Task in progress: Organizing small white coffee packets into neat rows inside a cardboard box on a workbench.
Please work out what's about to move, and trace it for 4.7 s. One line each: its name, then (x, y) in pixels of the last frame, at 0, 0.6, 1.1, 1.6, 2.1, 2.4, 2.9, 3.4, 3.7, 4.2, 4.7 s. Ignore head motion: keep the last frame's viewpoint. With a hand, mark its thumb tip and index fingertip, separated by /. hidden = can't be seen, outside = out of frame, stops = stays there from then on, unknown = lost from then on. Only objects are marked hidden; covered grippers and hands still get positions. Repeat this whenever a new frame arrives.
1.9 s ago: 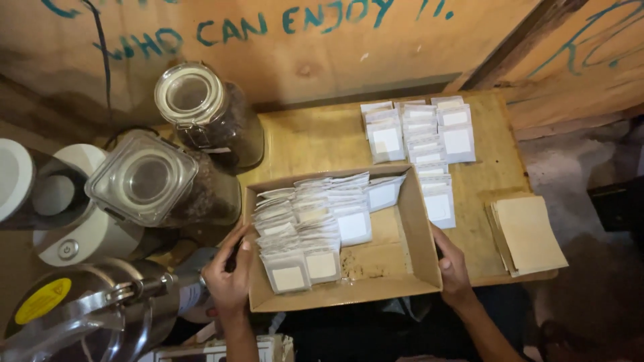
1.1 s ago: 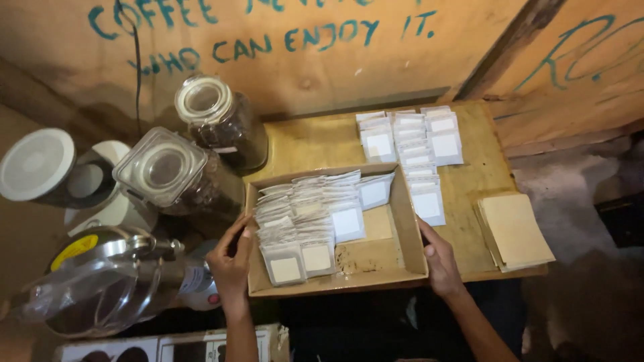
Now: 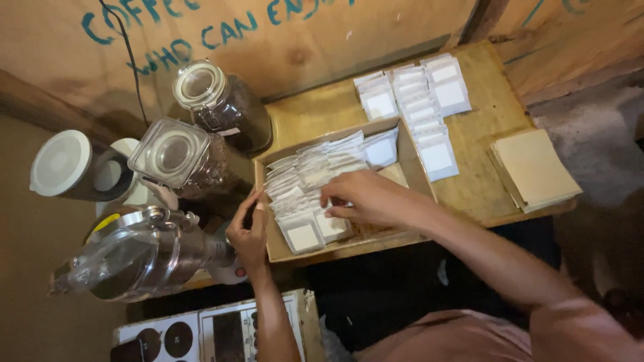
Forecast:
small stack of white coffee packets: (303, 235) (303, 235) (307, 220) (309, 223) (309, 224) (307, 223) (308, 181) (316, 139) (314, 139) (308, 131) (319, 142)
left hand: (260, 205)/(262, 192) (262, 205)/(262, 191) (261, 204)/(264, 191) (261, 204)/(261, 192) (259, 203)/(261, 190) (258, 202)/(260, 189) (261, 199)/(256, 183) (298, 135)/(299, 130) (294, 134)/(300, 138) (273, 126)/(296, 125) (298, 136)/(296, 131)
right hand: (330, 215)/(329, 205) (308, 222)/(312, 213) (312, 203)/(311, 199) (313, 211)/(311, 205) (312, 210)/(312, 204) (311, 208)/(312, 203) (308, 160)/(301, 157) (318, 110)/(317, 103) (318, 96)/(314, 100) (308, 138)/(310, 118) (316, 108)/(312, 93)

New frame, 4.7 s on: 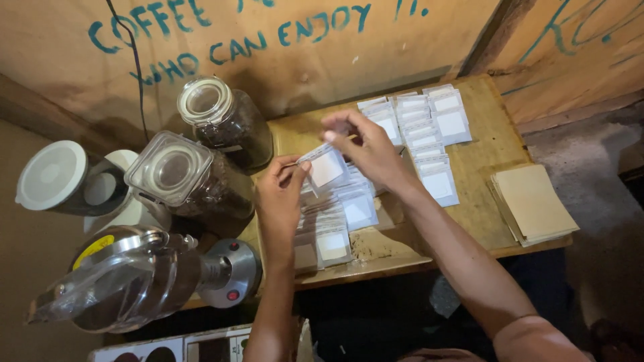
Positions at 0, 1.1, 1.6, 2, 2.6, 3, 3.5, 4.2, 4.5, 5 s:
small stack of white coffee packets: (324, 168) (321, 168) (316, 163) (320, 169) (316, 186) (322, 175) (318, 170) (314, 167) (311, 167) (298, 155)
left hand: (307, 163)/(305, 158) (303, 163)/(304, 159) (297, 162)/(296, 160) (300, 160)/(301, 158) (295, 163)/(302, 160) (309, 160)/(309, 160) (300, 158)/(300, 159) (284, 159)/(291, 162) (278, 158)/(288, 161) (266, 161)/(274, 156)
right hand: (327, 138)/(324, 122) (322, 155)/(320, 146) (325, 147)/(324, 140) (322, 155)/(322, 144) (315, 169)/(307, 167) (315, 167)/(317, 157) (319, 148)/(321, 143) (325, 136)/(328, 141) (323, 142)/(324, 145) (313, 166)/(320, 147)

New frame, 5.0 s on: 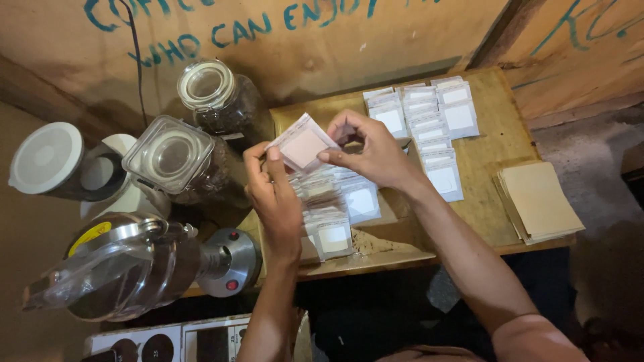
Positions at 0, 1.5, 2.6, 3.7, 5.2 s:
small stack of white coffee packets: (304, 146) (308, 148) (321, 158) (320, 144) (316, 139)
left hand: (270, 151)/(279, 146) (289, 147)/(288, 148) (308, 150)/(300, 146) (314, 154)/(287, 127) (317, 156)/(303, 146)
right hand: (319, 157)/(327, 138) (321, 143)/(328, 140) (322, 155)/(323, 141) (337, 140)/(333, 104) (315, 162)/(320, 134)

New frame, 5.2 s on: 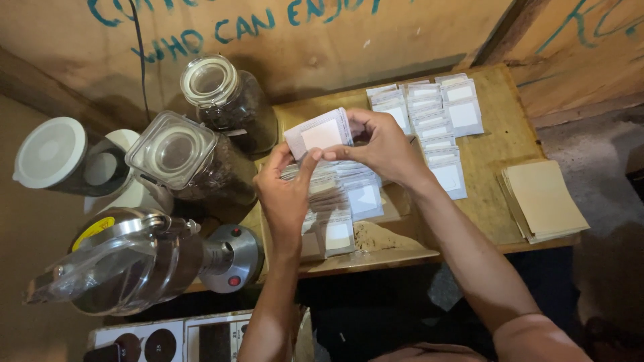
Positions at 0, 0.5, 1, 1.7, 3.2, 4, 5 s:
small stack of white coffee packets: (320, 136) (335, 149) (330, 152) (321, 152) (324, 161) (328, 161) (334, 153)
left hand: (321, 152)/(307, 143) (319, 149)/(307, 140) (307, 147)/(306, 145) (300, 147)/(301, 148) (309, 148)/(310, 150) (297, 147)/(303, 141) (322, 154)/(280, 113)
right hand: (319, 159)/(324, 130) (328, 151)/(326, 133) (329, 142)/(327, 130) (326, 145)/(342, 113) (329, 146)/(327, 136) (335, 135)/(334, 135) (339, 126)/(340, 130)

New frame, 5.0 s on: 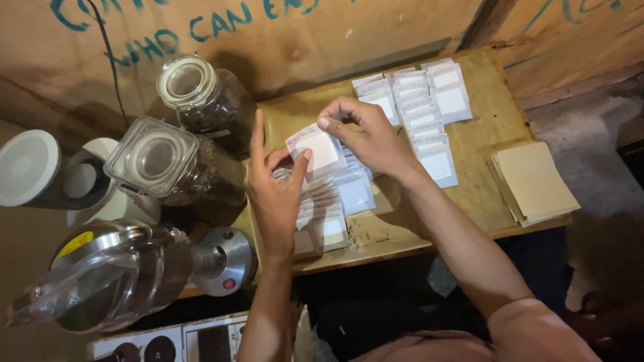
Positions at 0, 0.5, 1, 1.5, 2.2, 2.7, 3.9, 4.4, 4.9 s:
small stack of white coffee packets: (317, 151) (311, 143) (311, 136) (405, 74) (454, 110) (453, 115) (454, 104) stops
left hand: (305, 153)/(257, 113) (302, 149)/(266, 115) (309, 157)/(294, 141) (306, 158)/(297, 140) (313, 159)/(308, 145) (314, 159)/(309, 146) (318, 160)/(313, 147) stops
right hand: (320, 122)/(322, 126) (317, 151)/(322, 139) (310, 140)/(318, 134) (417, 75)/(422, 59) (468, 113)/(472, 96) (455, 120)/(477, 98) (457, 108)/(474, 92) (434, 159)/(453, 124) (427, 203)/(448, 158)

